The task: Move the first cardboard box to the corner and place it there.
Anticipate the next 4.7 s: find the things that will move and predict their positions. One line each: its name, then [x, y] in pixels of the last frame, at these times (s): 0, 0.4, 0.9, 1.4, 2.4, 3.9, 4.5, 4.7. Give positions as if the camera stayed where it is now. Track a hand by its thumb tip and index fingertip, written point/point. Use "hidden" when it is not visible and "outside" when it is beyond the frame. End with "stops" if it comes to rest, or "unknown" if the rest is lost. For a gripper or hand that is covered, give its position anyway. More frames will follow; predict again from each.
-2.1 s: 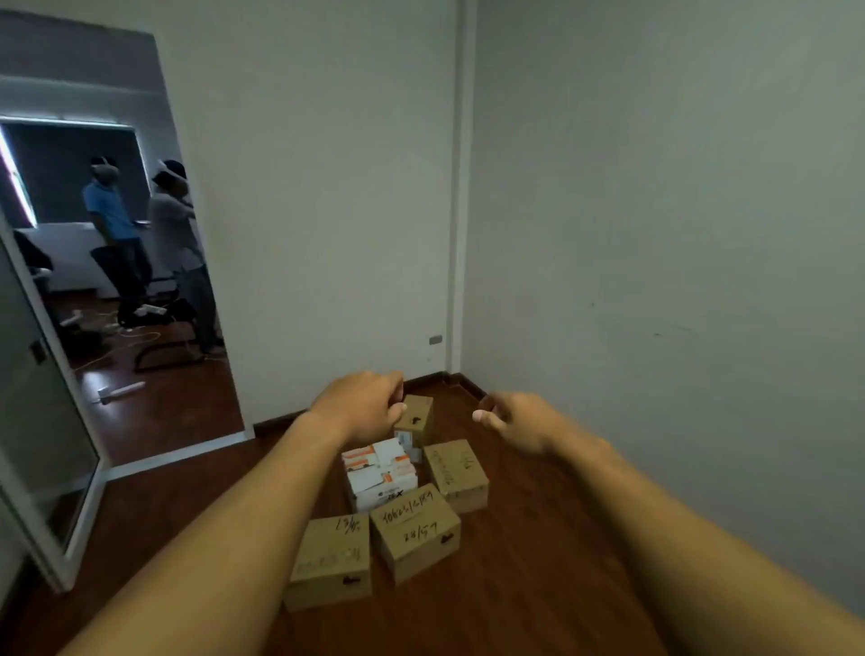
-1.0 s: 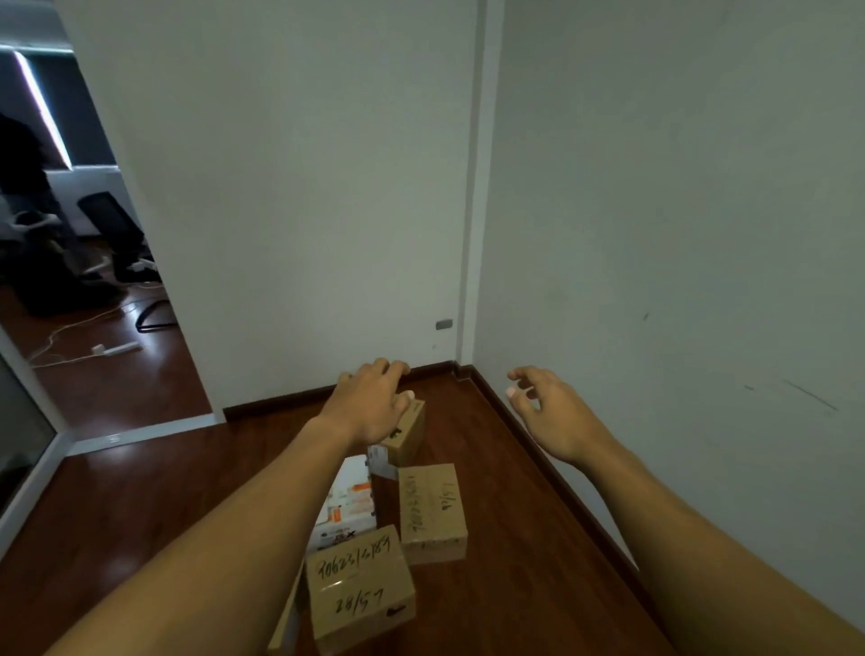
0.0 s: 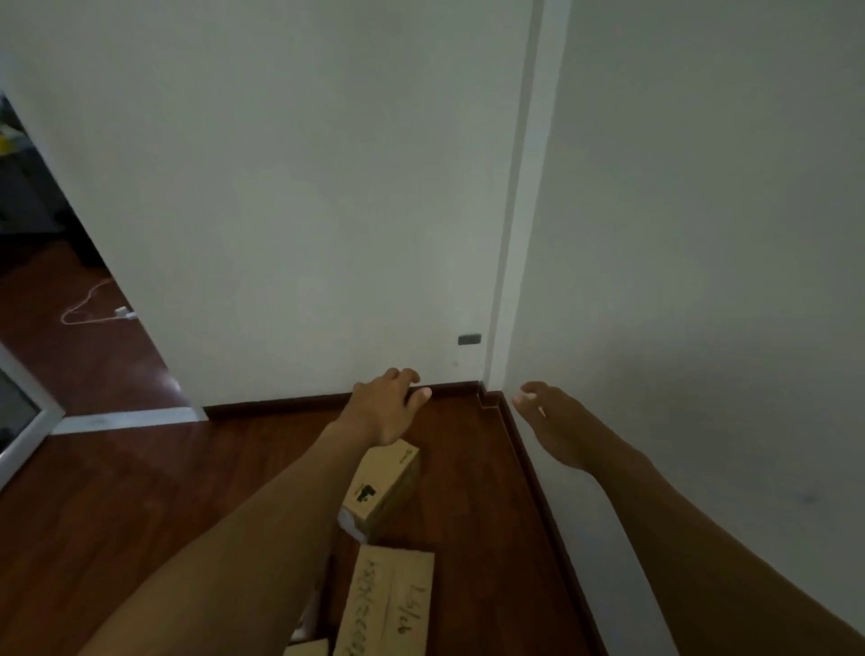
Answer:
brown cardboard box marked 48/57: [381, 490] [381, 490] [381, 490] [381, 490] [441, 423] [456, 401] [458, 413] [458, 413]
left hand: [427, 388]/[417, 382] [388, 351]/[374, 344] [357, 432]/[343, 430] [366, 493]/[348, 504] [415, 419]/[402, 414] [444, 416]/[442, 403] [388, 428]/[378, 434] [346, 473]/[340, 485]
right hand: [515, 394]/[511, 403] [449, 335]/[451, 307] [394, 379]/[397, 367] [401, 443]/[405, 429] [465, 403]/[468, 396] [480, 413]/[476, 397] [406, 417]/[416, 419] [377, 449]/[390, 450]

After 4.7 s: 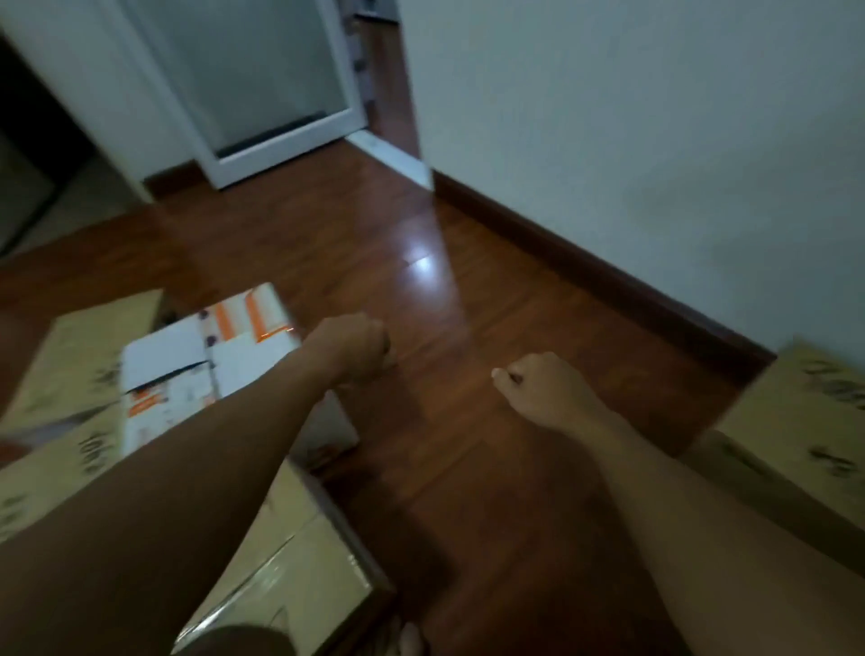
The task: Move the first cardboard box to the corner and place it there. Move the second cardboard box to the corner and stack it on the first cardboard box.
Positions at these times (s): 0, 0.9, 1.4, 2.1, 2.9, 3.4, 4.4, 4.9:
brown cardboard box marked 42/57: [284, 575] [263, 586] [429, 480] [487, 443] outside outside outside hidden
left hand: [392, 350]/[369, 361] [195, 593]/[204, 542] [350, 473]/[323, 434] [417, 453]/[403, 432] [768, 304]/[732, 264] outside [822, 316]/[771, 284] [324, 343]/[317, 339]
right hand: [495, 367]/[523, 399] [340, 519]/[353, 501] [505, 442]/[505, 442] [585, 448]/[587, 458] outside outside outside [437, 285]/[467, 318]

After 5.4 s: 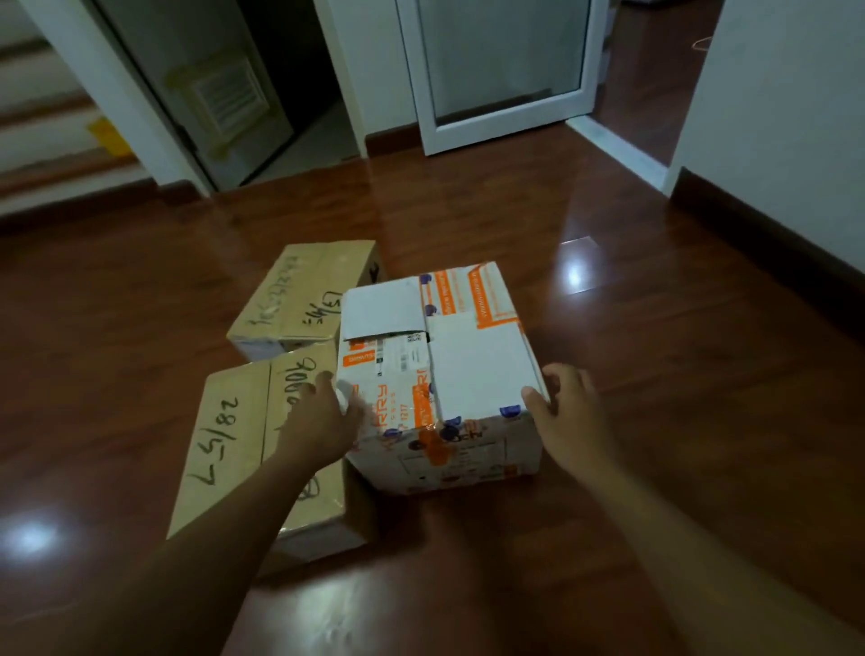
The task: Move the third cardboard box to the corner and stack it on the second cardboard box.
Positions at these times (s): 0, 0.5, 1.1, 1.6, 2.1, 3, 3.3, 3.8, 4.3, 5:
brown cardboard box marked 28/57: [257, 453] [257, 453] [341, 484] [319, 484] [290, 486] hidden hidden hidden hidden hidden
white box with orange tape: [435, 372] [509, 344] [527, 318] stops
left hand: [360, 396]/[330, 379] [423, 404]/[407, 386] [414, 438]/[406, 453] unknown
right hand: [527, 389]/[538, 375] [518, 408]/[527, 424] [459, 496]/[482, 485] unknown

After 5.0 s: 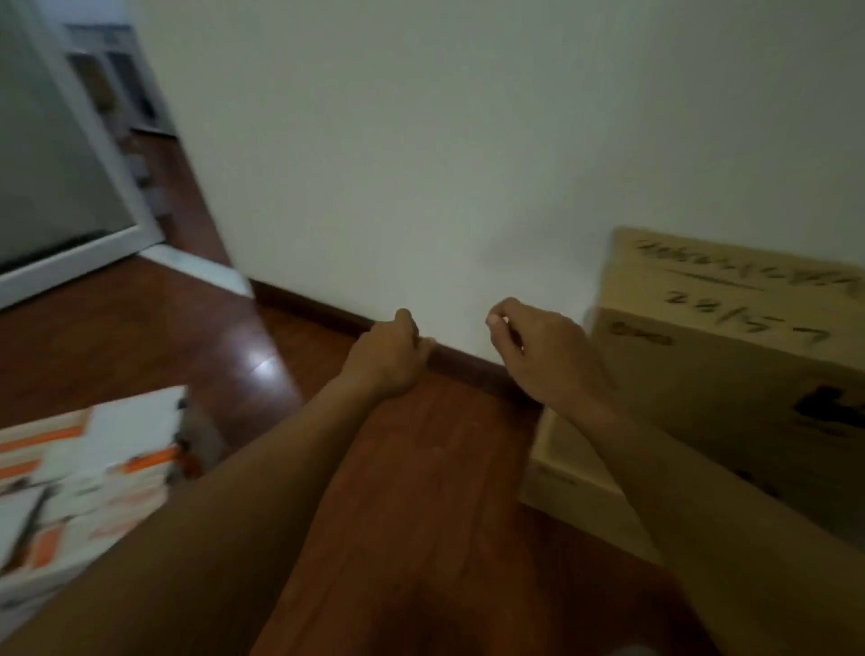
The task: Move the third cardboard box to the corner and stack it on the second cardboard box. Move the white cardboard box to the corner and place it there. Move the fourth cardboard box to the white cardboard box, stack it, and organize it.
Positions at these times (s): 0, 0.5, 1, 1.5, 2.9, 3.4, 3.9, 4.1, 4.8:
white box with orange tape: [88, 487] [31, 505] [208, 414] [389, 379] [439, 421] stops
brown cardboard box marked 54/57: outside outside outside outside outside outside outside outside [106, 499]
left hand: [433, 335]/[414, 336] [18, 475]/outside [172, 402]/[139, 418] [363, 417]/[343, 366] [42, 469]/[31, 458] outside outside [8, 563]/outside outside
right hand: [496, 315]/[494, 323] [133, 449]/[149, 438] [275, 406]/[295, 383] [408, 428]/[450, 387] [135, 409]/[160, 424] [77, 521]/[95, 522] [126, 504]/[154, 507] [147, 486]/[170, 486] [190, 449]/[192, 449]

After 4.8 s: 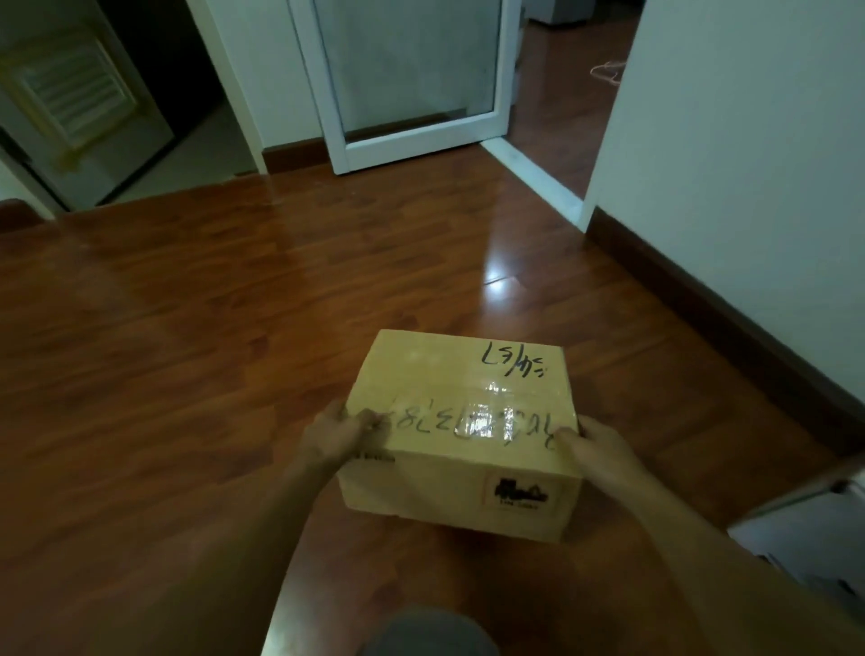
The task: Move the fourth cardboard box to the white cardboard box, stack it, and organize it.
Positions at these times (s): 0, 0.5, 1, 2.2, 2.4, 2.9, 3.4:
brown cardboard box marked 54/57: [459, 430] [821, 277] outside outside outside outside outside
left hand: [382, 408]/[360, 406] [711, 156]/[668, 171] outside outside outside outside outside
right hand: [554, 428]/[548, 423] outside outside outside outside unknown

